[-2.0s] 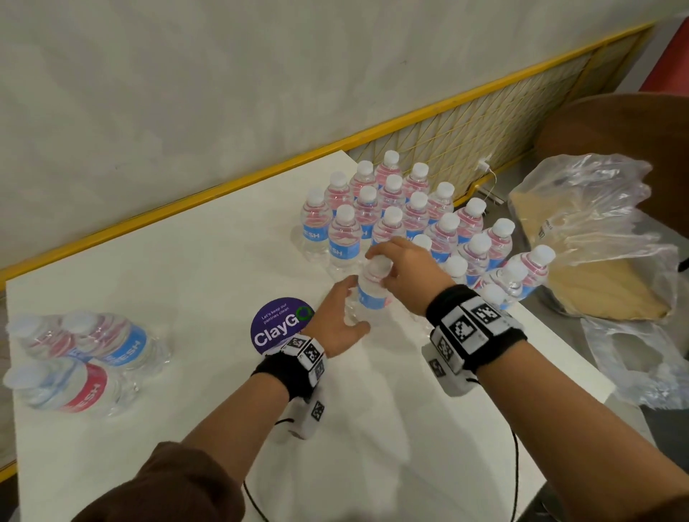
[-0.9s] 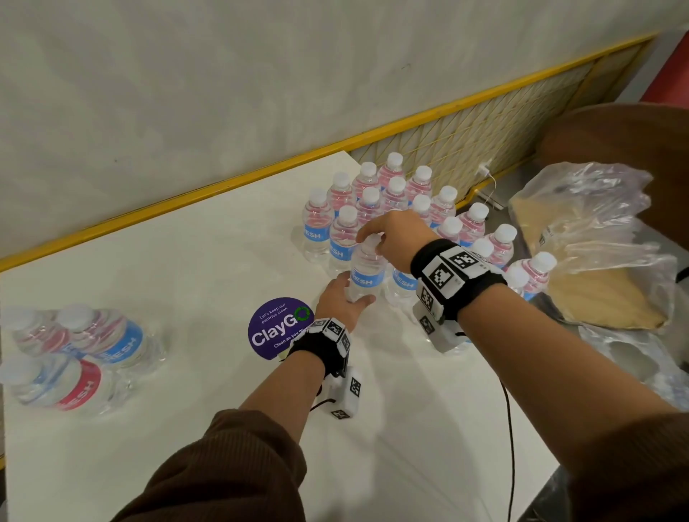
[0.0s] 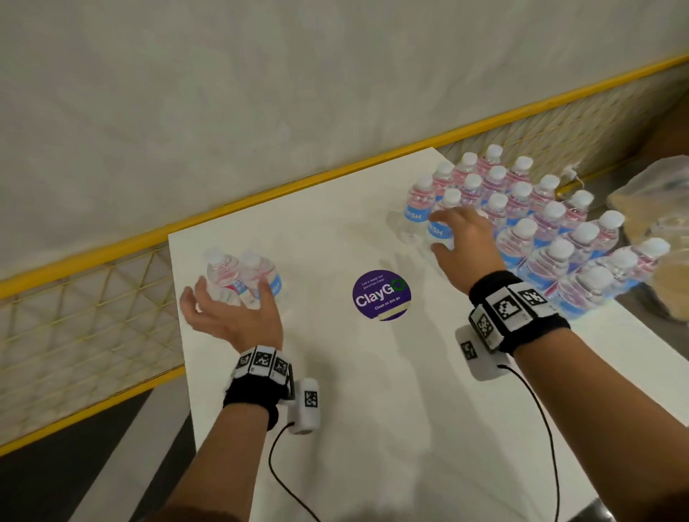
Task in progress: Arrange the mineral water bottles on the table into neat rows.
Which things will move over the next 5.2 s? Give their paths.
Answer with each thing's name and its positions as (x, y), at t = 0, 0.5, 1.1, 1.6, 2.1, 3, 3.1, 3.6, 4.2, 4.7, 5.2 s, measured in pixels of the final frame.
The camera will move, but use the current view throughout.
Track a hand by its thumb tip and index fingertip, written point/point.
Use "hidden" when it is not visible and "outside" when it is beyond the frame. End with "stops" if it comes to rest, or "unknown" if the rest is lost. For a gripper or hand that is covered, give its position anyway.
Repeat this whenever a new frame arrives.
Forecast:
small water bottle: (276, 312) (327, 320) (486, 356) (495, 357) (501, 364) (514, 363) (524, 357) (535, 344) (521, 322) (513, 301) (495, 269)
small water bottle: (261, 277) (261, 277) (268, 272) (458, 342) (507, 350) (507, 350) (507, 350) (523, 337) (504, 332) (478, 324) (475, 322)
small water bottle: (224, 273) (224, 273) (224, 273) (224, 273) (224, 273) (425, 321) (430, 317) hidden hidden hidden hidden
left hand: (264, 280)/(204, 278) (342, 314)/(323, 300) (278, 252)/(258, 246) (455, 321)/(451, 299) (288, 283)/(224, 292) (439, 339)/(423, 301) (448, 336)/(425, 295) (518, 313)/(500, 278) (488, 315)/(469, 299) (465, 306)/(448, 294) (470, 308)/(454, 295)
right hand: (441, 244)/(433, 216) (362, 355)/(366, 301) (457, 363)/(486, 337) (472, 350)/(521, 307) (481, 347)/(497, 334) (494, 359)/(518, 331) (505, 359)/(525, 326) (560, 344)/(542, 313) (540, 309)/(528, 291) (527, 282)/(529, 261) (501, 251)/(516, 245)

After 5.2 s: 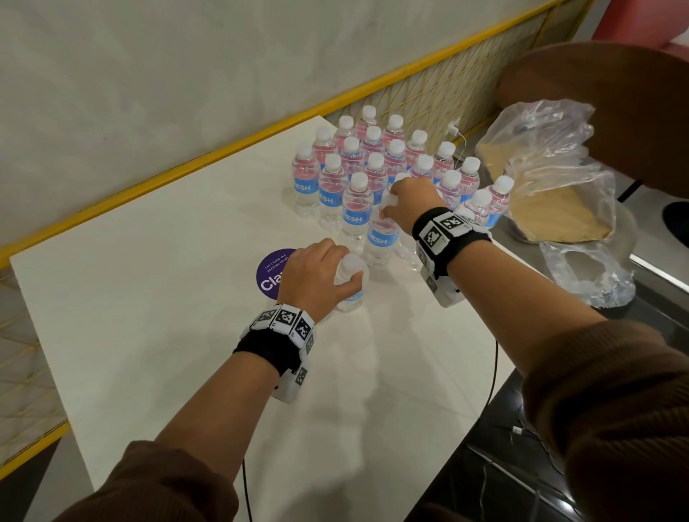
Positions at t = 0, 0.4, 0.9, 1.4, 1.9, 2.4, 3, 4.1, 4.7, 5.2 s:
small water bottle: (350, 283) (351, 281) (351, 282) (357, 284) (415, 263) (414, 258) (415, 252) (424, 235) (422, 248) (417, 241)
small water bottle: hidden hidden hidden (321, 279) (363, 276) (365, 275) (366, 274) (409, 284) (455, 281) (443, 267)
left hand: (359, 270)/(345, 261) (361, 271)/(346, 259) (362, 272)/(347, 262) (338, 288)/(325, 252) (381, 284)/(362, 250) (384, 282)/(366, 248) (384, 283)/(364, 247) (419, 303)/(403, 258) (424, 247)/(424, 204) (413, 243)/(417, 200)
right hand: (382, 210)/(396, 202) (384, 206)/(397, 192) (389, 210)/(399, 192) (357, 275)/(354, 250) (424, 243)/(412, 225) (430, 232)/(410, 221) (423, 233)/(416, 215) (411, 281)/(406, 255) (458, 265)/(459, 259) (440, 247)/(439, 235)

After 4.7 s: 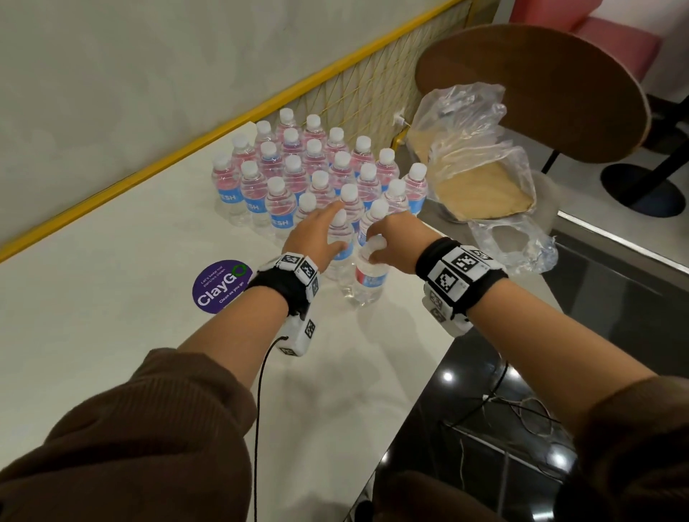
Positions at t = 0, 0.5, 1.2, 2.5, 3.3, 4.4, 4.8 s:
small water bottle: (369, 271) (358, 259) (360, 260) (378, 260) (382, 255) stops
left hand: (345, 242)/(339, 200) (333, 240)/(331, 197) (344, 246)/(352, 212) (386, 226)/(376, 195) (378, 238)/(370, 203) (391, 198)/(380, 177) (403, 186)/(400, 173)
right hand: (372, 256)/(375, 250) (355, 240)/(356, 228) (354, 244)/(358, 224) (421, 183)/(417, 169) (425, 172)/(418, 155) (415, 173)/(408, 160) (417, 174)/(406, 161)

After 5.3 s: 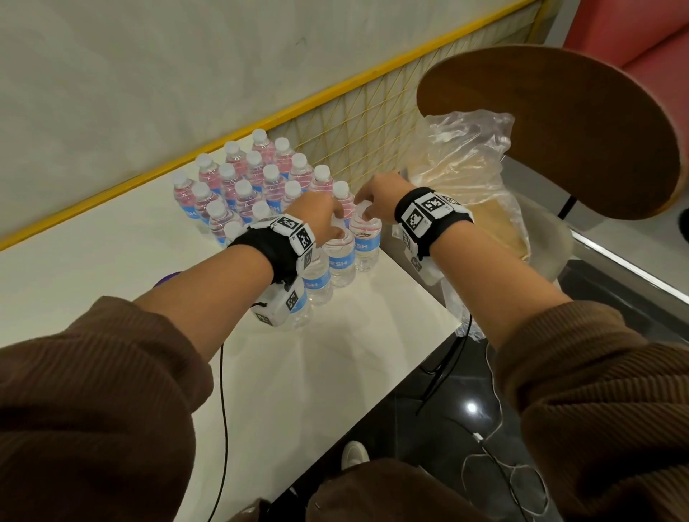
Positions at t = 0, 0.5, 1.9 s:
left hand: (344, 229)/(340, 213) (287, 281)/(284, 261) (312, 249)/(317, 235)
right hand: (364, 213)/(357, 197) (296, 256)/(301, 233) (335, 229)/(331, 214)

